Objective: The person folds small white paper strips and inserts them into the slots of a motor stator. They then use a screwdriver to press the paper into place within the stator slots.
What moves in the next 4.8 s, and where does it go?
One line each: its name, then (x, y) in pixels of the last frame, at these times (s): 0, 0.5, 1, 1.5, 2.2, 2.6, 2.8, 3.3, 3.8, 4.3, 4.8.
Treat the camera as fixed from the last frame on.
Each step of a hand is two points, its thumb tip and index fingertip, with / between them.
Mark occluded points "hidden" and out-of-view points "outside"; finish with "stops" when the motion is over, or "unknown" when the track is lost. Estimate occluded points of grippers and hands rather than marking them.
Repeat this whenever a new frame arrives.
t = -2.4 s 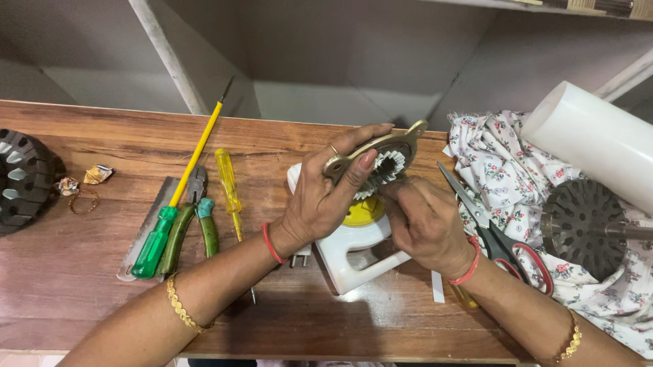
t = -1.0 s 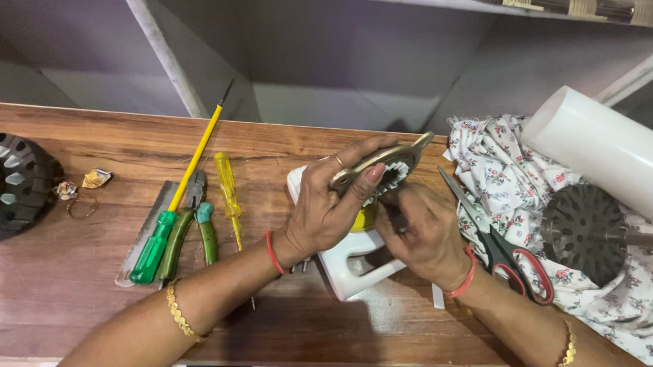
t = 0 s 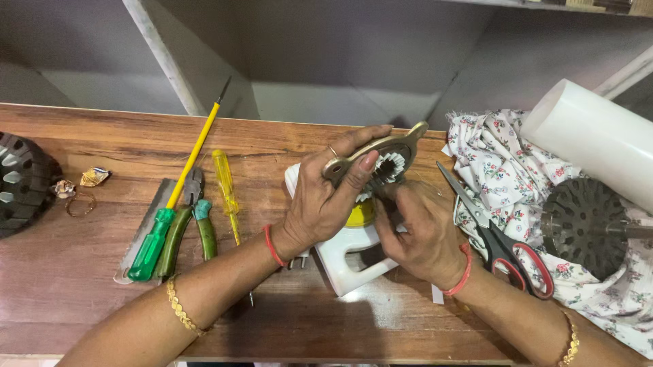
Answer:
metal motor stator with white paper inserts: (380, 163) (382, 168) (382, 167) (383, 166) (379, 167) (376, 165) (370, 166) (370, 165) (373, 173) (377, 159) (374, 149)
translucent yellow-handled screwdriver: (459, 302) (459, 302) (459, 302) (459, 302) (459, 302) (459, 302) (459, 302) (459, 302) (459, 302) (464, 271) (507, 208)
left hand: (376, 158)/(388, 130) (375, 161)/(390, 131) (376, 159)/(388, 131) (376, 159)/(389, 130) (371, 153)/(384, 127) (369, 149)/(382, 127) (363, 144)/(375, 125) (362, 146)/(372, 122) (343, 83)/(386, 125) (372, 118)/(382, 110) (352, 120)/(368, 110)
right hand: (379, 205)/(385, 194) (382, 207)/(383, 195) (383, 205)/(383, 198) (382, 203)/(382, 196) (384, 212)/(381, 197) (385, 217)/(380, 205) (384, 221)/(380, 211) (446, 180)/(453, 175) (449, 194)/(466, 186) (429, 234)/(427, 203) (487, 215)/(466, 192)

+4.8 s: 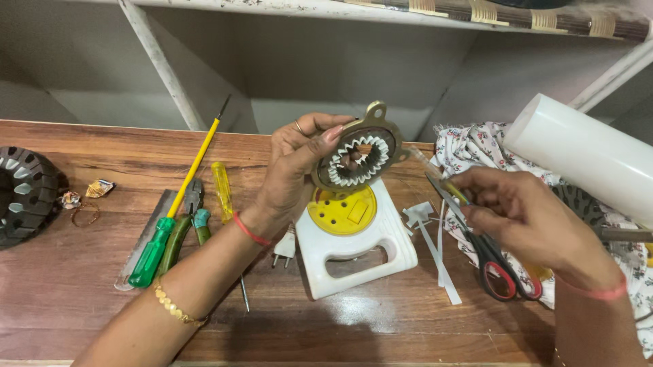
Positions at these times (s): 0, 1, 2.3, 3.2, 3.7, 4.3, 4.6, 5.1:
metal motor stator with white paper inserts: (357, 157) (344, 161) (347, 159) (341, 169) (352, 166) (346, 161) (347, 162) (353, 160)
translucent yellow-handled screwdriver: (469, 204) (439, 248) (429, 240) (416, 230) (433, 223) (448, 242) (441, 239) (422, 246)
left hand: (336, 131)/(351, 122) (341, 148)/(344, 131) (355, 136)/(350, 150) (343, 143)/(347, 147) (350, 145)/(357, 130) (336, 141)/(346, 126) (340, 143)/(348, 127) (350, 149)/(355, 132)
right hand: (466, 217)/(447, 197) (410, 250)/(379, 205) (388, 233)/(364, 195) (385, 216)/(365, 195) (405, 209)/(384, 181) (417, 248)/(402, 204) (415, 237)/(397, 203) (384, 241)/(372, 199)

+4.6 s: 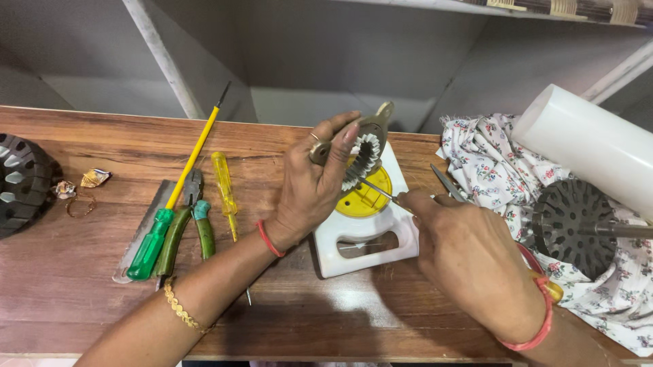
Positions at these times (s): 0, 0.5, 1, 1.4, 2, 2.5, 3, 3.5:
metal motor stator with white paper inserts: (357, 155) (365, 153) (362, 156) (372, 166) (370, 172) (365, 170) (363, 168) (360, 162)
translucent yellow-handled screwdriver: (454, 236) (433, 243) (431, 231) (453, 253) (470, 268) (460, 183) (442, 251) (442, 251)
white and yellow extension cord reel: (362, 208) (362, 208) (362, 208) (370, 212) (374, 214) (378, 217) (379, 214) (375, 210)
left hand: (352, 134)/(359, 118) (362, 140)/(366, 123) (358, 141)/(362, 118) (363, 141)/(372, 124) (356, 135)/(370, 129) (343, 129)/(354, 151) (340, 127)/(358, 137) (341, 104)/(360, 126)
right hand: (426, 233)/(407, 198) (393, 236)/(381, 193) (389, 231)/(374, 190) (416, 253)/(396, 197) (424, 277)/(416, 225) (455, 184)/(440, 146) (433, 190)/(430, 173) (406, 152)/(398, 136)

